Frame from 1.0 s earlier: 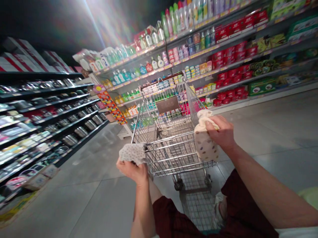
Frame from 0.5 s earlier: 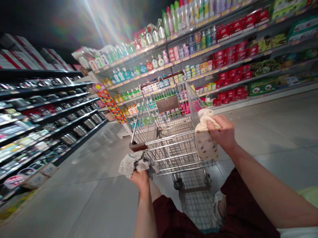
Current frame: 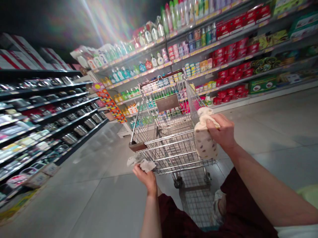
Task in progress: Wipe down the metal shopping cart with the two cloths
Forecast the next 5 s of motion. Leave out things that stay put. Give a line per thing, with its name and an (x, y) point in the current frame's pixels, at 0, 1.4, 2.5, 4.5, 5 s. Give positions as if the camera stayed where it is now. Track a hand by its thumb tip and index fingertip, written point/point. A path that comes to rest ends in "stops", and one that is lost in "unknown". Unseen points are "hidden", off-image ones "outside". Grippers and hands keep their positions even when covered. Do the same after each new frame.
grey patterned cloth: (142, 163) (160, 161) (176, 165) hidden (151, 177)
left hand: (146, 167)/(143, 165) (166, 168)/(166, 161) (179, 172)/(181, 166) unknown

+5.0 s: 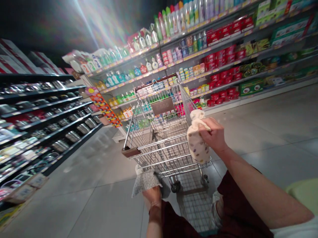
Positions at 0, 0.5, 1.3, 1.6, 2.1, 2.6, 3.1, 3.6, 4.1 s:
grey patterned cloth: (146, 182) (153, 170) (166, 145) (165, 141) (160, 140) (162, 139) (163, 136) stops
cream polka-dot cloth: (198, 138) (197, 137) (194, 138) (191, 136) (184, 134) (185, 130) (190, 161) (191, 146) (198, 154)
metal shopping cart: (164, 135) (164, 134) (161, 134) (159, 133) (156, 132) (156, 130) stops
right hand: (200, 124)/(198, 126) (200, 125)/(198, 126) (197, 126)/(195, 126) (193, 123)/(192, 123) (184, 121)/(184, 121) (181, 131)/(181, 124) (191, 162)/(188, 162) (192, 148)/(186, 147) (201, 145)/(196, 141)

